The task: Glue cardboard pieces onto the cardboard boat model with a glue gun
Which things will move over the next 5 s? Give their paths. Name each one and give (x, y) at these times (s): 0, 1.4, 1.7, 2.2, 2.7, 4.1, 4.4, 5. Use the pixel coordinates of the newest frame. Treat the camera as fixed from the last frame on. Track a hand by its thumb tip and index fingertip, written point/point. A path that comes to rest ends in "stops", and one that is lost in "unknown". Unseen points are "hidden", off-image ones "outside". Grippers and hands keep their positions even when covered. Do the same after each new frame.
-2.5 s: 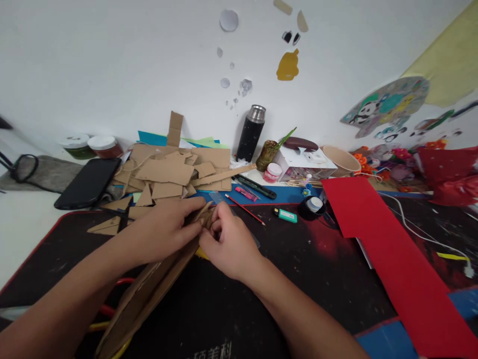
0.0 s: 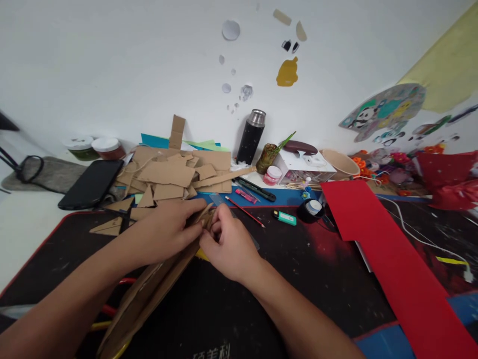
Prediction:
cardboard boat model: (153, 282) (150, 275) (156, 273) (162, 271) (188, 267) (183, 251) (185, 249) (190, 247)
left hand: (204, 224)/(196, 229) (202, 216)/(190, 222) (203, 210)/(189, 217) (207, 204)/(195, 212) (207, 210)/(205, 205) unknown
right hand: (201, 235)/(212, 227) (199, 229)/(206, 226) (201, 226)/(205, 223) (195, 220)/(203, 223) (201, 216)/(209, 220) (206, 208)/(218, 215) (205, 209)/(216, 216) (208, 206)/(219, 213)

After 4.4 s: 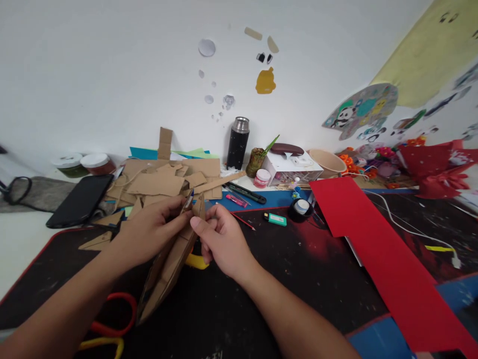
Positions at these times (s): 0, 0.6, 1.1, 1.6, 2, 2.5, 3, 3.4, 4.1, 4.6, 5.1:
cardboard boat model: (170, 258) (176, 255) (158, 232) (137, 236) (118, 241) (122, 236) (152, 242) (165, 241) (170, 247) (164, 250) (139, 218)
yellow glue gun: (193, 261) (193, 261) (193, 261) (174, 252) (179, 242) (211, 210) (222, 205) (226, 203) (225, 204) (227, 204) (231, 199)
left hand: (199, 212)/(194, 220) (201, 211)/(195, 213) (181, 193)/(177, 194) (164, 182)/(167, 191) (160, 183)/(161, 192) (162, 195)/(165, 197) (182, 200)/(183, 199) (184, 211)/(185, 204) (195, 218)/(194, 216) (188, 223)/(184, 228) (164, 195)/(174, 200)
right hand: (189, 217)/(203, 223) (192, 214)/(206, 220) (190, 218)/(199, 221) (175, 276)/(185, 244) (186, 255)/(187, 243) (208, 203)/(205, 216) (208, 200)/(210, 217) (216, 194)/(212, 210) (209, 199)/(217, 224) (211, 198)/(220, 223) (226, 193)/(211, 206)

